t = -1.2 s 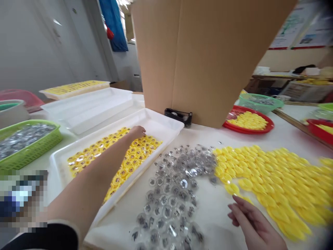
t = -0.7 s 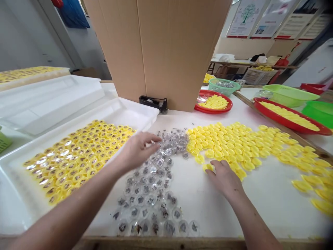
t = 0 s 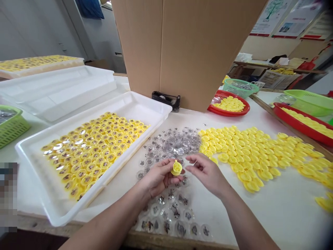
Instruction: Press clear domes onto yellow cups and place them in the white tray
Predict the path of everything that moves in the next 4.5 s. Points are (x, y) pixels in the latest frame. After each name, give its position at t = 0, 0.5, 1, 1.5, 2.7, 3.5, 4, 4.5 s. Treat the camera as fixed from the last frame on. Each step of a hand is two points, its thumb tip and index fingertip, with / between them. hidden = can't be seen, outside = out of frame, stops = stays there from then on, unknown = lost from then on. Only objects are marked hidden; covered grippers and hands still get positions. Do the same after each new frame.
yellow plastic cup: (177, 168) (173, 163) (182, 172) (186, 176) (188, 178) (155, 122) hidden hidden
clear plastic dome: hidden (183, 167) (193, 177) (189, 176) (188, 175) (154, 120) hidden hidden
left hand: (176, 163)/(180, 163) (171, 158)/(173, 157) (182, 170)/(181, 166) (187, 177)/(188, 170) (187, 183)/(189, 174) (155, 126)/(152, 120) (132, 115)/(130, 115) (130, 119)/(131, 118)
right hand: (186, 167)/(184, 161) (184, 172)/(183, 167) (192, 181)/(190, 170) (192, 181)/(185, 169) (191, 183)/(190, 177) (198, 175)/(198, 167) unknown

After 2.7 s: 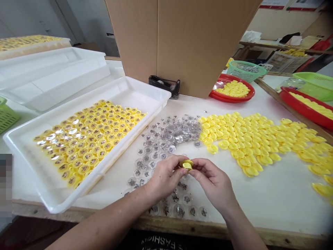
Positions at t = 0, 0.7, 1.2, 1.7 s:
yellow plastic cup: (187, 165) (152, 109) hidden hidden
clear plastic dome: (188, 162) (151, 106) hidden hidden
left hand: (186, 170)/(188, 162) (153, 112)/(149, 107) (128, 103)/(126, 103) (126, 107)/(127, 105)
right hand: (190, 169)/(190, 164) (198, 162)/(198, 154) unknown

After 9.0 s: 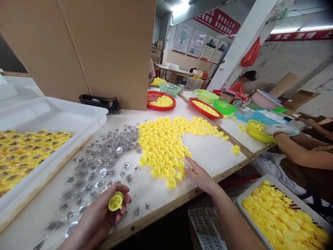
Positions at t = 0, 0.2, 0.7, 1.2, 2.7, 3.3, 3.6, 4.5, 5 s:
yellow plastic cup: (116, 202) (120, 201) (120, 200) (129, 197) (131, 190) stops
left hand: (121, 182)/(128, 190) (125, 182)/(131, 190) (126, 182)/(132, 190) (129, 181)/(138, 188) (133, 176)/(141, 182) stops
right hand: (185, 168)/(184, 158) (190, 172)/(188, 169) (184, 171)/(184, 174) (186, 168)/(187, 170) (183, 168)/(182, 169) (186, 168)/(185, 172) (183, 165)/(182, 168) (205, 179)/(203, 180) (182, 177)/(180, 181)

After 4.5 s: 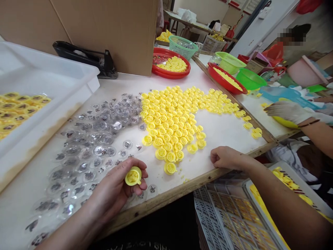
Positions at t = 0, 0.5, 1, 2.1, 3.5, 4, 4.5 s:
right hand: (219, 164)/(216, 165) (192, 160)/(189, 164) (195, 150)/(191, 151) (198, 149)/(196, 151) (186, 156)/(181, 153) (181, 165)/(178, 171) (196, 158)/(192, 160)

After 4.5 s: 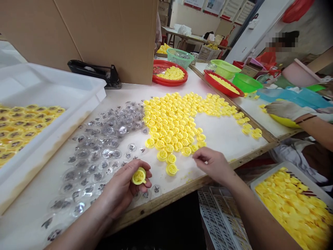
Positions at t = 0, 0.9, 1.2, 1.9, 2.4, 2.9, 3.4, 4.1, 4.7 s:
yellow plastic cup: (172, 169) (172, 169) (169, 170) (170, 171) (170, 171) (170, 171) (170, 171) (167, 174) (166, 174)
left hand: (143, 160)/(149, 168) (142, 159)/(148, 167) (143, 157)/(148, 165) (144, 159)/(149, 167) (143, 159)/(149, 167) (142, 160)/(148, 167) (137, 158)/(147, 165) (142, 156)/(148, 165) (142, 157)/(149, 166)
right hand: (197, 159)/(193, 160) (192, 175)/(182, 176) (185, 177)/(179, 182) (192, 165)/(190, 167) (198, 147)/(197, 146) (187, 171)/(188, 176) (181, 179)/(183, 186) (180, 181)/(180, 190) (199, 147)/(197, 148)

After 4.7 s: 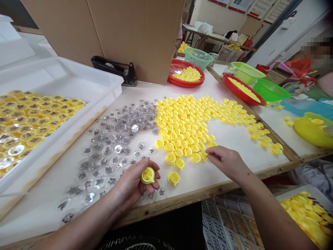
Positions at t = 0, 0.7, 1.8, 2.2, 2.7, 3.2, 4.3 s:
yellow plastic cup: (148, 175) (105, 162) (119, 158) (117, 165) (117, 162) (118, 156) (111, 163)
clear plastic dome: hidden hidden (121, 158) (120, 163) (118, 160) (123, 155) (112, 162)
left hand: (153, 159)/(157, 168) (100, 153)/(110, 150) (115, 154)/(130, 149) (116, 152)/(125, 156) (116, 151)/(121, 156) (113, 154)/(124, 147) (106, 155)/(122, 164)
right hand: (211, 156)/(207, 157) (156, 149)/(153, 154) (128, 164)/(118, 154) (130, 162)/(117, 161) (123, 163)/(118, 155) (131, 158)/(123, 150) (119, 162)/(104, 160)

